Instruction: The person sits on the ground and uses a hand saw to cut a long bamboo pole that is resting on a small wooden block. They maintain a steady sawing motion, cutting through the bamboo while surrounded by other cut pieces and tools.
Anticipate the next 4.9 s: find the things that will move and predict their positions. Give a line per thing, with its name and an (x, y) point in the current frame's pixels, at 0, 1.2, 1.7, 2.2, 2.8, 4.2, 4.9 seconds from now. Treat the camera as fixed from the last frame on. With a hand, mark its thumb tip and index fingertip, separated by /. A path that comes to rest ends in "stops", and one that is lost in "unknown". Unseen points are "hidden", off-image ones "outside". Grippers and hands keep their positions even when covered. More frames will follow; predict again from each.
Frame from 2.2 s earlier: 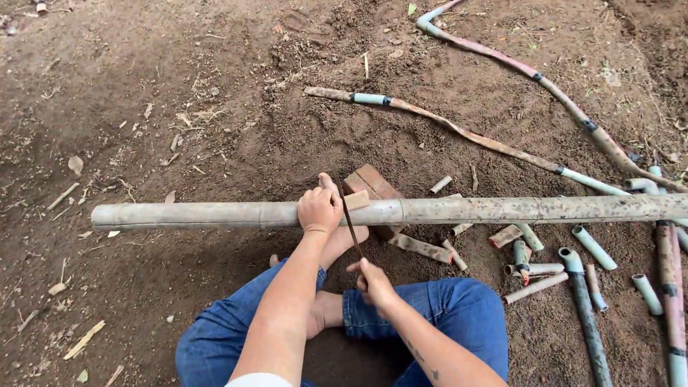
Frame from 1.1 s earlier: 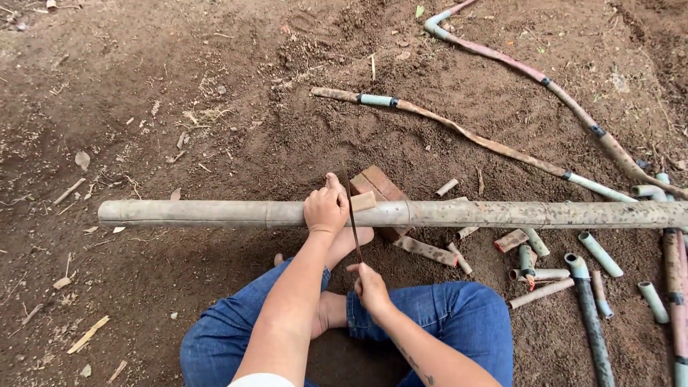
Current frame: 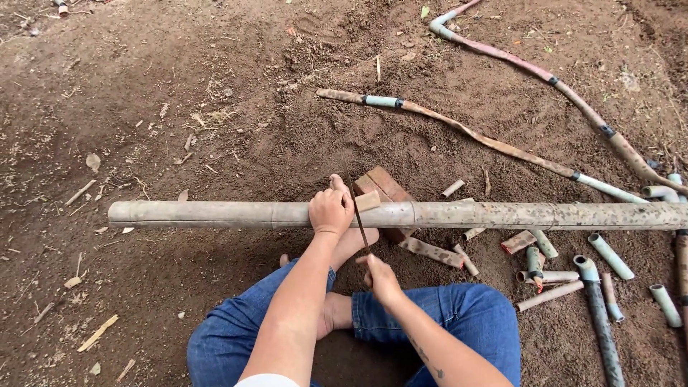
thin dark hand saw blade: (360, 224) (359, 223) (352, 201) (352, 191) (352, 192) (361, 227) (358, 209)
left hand: (347, 195)/(342, 200) (344, 195)/(339, 200) (346, 195)/(341, 203) (348, 195)/(341, 184) (348, 195)/(343, 192) (348, 195)/(343, 197) (345, 197)/(336, 176)
right hand: (372, 255)/(357, 263) (370, 254)/(357, 268) (368, 233)/(358, 253) (372, 230)/(359, 242) (371, 232)/(359, 244) (376, 267)/(362, 277) (377, 243)/(369, 266)

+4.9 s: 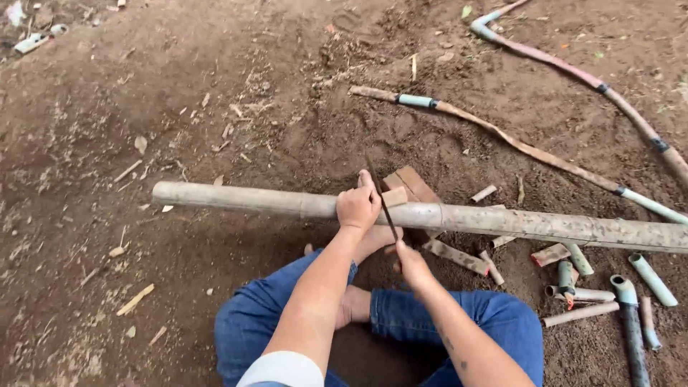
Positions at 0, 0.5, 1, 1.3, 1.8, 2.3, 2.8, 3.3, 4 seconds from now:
thin dark hand saw blade: (383, 204) (388, 217) (391, 228) (379, 185) (379, 191) (386, 216) (387, 224) (385, 219) (385, 218)
left hand: (372, 190)/(364, 169) (369, 190)/(359, 169) (373, 188)/(364, 166) (373, 190)/(366, 166) (371, 190)/(364, 166) (374, 191)/(366, 167) (375, 190)/(368, 168) (375, 189)/(368, 169) (374, 188)/(368, 194)
right hand: (400, 240)/(389, 261) (402, 265)/(382, 273) (399, 266)/(382, 272) (393, 226)/(381, 236) (394, 232)/(383, 251) (397, 253)/(381, 262) (398, 270)/(381, 275) stops

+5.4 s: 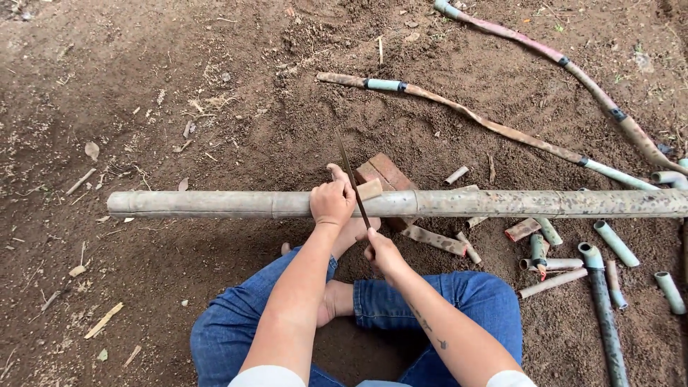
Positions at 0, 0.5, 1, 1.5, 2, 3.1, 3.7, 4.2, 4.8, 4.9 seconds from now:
thin dark hand saw blade: (355, 187) (357, 196) (359, 210) (361, 219) (362, 212) (399, 188) (373, 177) (366, 172) (360, 169) (364, 179)
short flat tan strip: (369, 189) (369, 190) (368, 191) (368, 191) (369, 186) (369, 175) (379, 177) stops
left hand: (350, 184)/(343, 191) (349, 185)/(344, 188) (350, 186)/(344, 193) (348, 186)/(342, 173) (350, 180)/(345, 180) (345, 181)/(352, 177) (355, 182)/(355, 180) (354, 180)/(351, 178) (348, 181)/(347, 178) (347, 182)/(346, 179)
right hand: (374, 230)/(358, 240) (374, 238)/(360, 246) (376, 256)/(359, 264) (373, 270)/(356, 276) (379, 262)/(361, 266) (395, 254)/(391, 242) (392, 239)/(397, 204) (392, 240)/(391, 206) (386, 237)/(382, 200) (391, 251)/(389, 216)

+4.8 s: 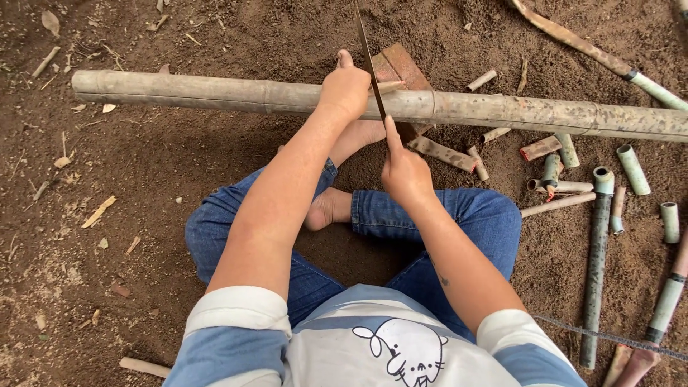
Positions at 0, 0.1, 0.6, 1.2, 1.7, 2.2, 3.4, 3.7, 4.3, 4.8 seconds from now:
thin dark hand saw blade: (372, 75) (376, 88) (371, 82) (376, 86) (377, 89) (374, 77) (376, 90) (370, 75) (372, 87) (376, 86)
right hand: (394, 159)/(394, 116) (397, 174)/(400, 135) (393, 166)/(394, 127) (398, 171)/(399, 133) (399, 163)/(395, 129) (397, 156)/(394, 123) (396, 165)/(394, 133) (389, 149)/(389, 114) (379, 169)/(390, 131) (378, 165)/(392, 126)

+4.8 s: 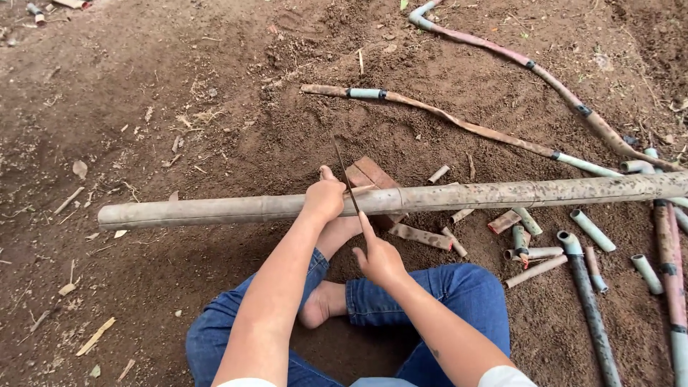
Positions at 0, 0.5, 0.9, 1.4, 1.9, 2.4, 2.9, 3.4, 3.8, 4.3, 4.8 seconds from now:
thin dark hand saw blade: (347, 183) (347, 177) (344, 172) (348, 179) (351, 193) (351, 193) (352, 198) (349, 190) (341, 168) (341, 172) (345, 173)
left hand: (338, 195)/(337, 189) (340, 195)/(340, 191) (340, 196)/(340, 192) (343, 196)/(341, 192) (340, 195)/(340, 193) (339, 196)/(340, 194) (338, 198)/(336, 193) (337, 197)/(339, 192) (339, 198)/(337, 192) (338, 198)/(337, 194) (348, 187)/(339, 187)
right hand: (359, 249)/(366, 213) (357, 242)/(363, 206) (359, 242)/(365, 205) (359, 249)/(367, 210) (361, 258)/(369, 221) (362, 261)/(370, 222) (361, 265)/(369, 225) (360, 262)/(368, 221) (354, 242)/(361, 203) stops

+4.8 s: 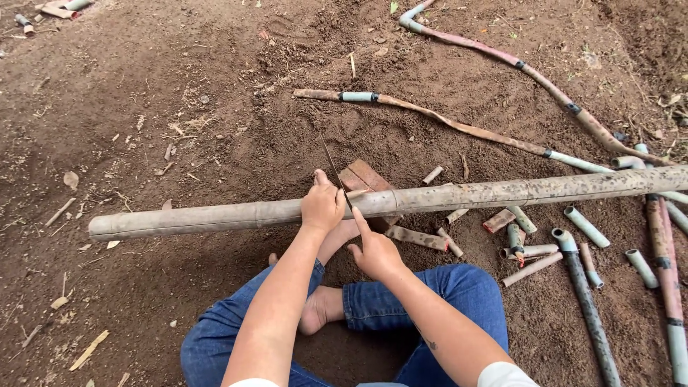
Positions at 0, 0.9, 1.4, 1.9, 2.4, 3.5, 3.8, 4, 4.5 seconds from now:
thin dark hand saw blade: (338, 178) (340, 182) (338, 174) (334, 173) (339, 179) (332, 173) (350, 209) (339, 185) (340, 185)
right hand: (354, 244)/(359, 209) (353, 248)/(360, 212) (351, 232)/(358, 198) (352, 233)/(356, 197) (355, 240)/(359, 204) (354, 239)/(356, 203) (360, 269)/(365, 231) (354, 245)/(359, 209) (354, 251)/(361, 214)

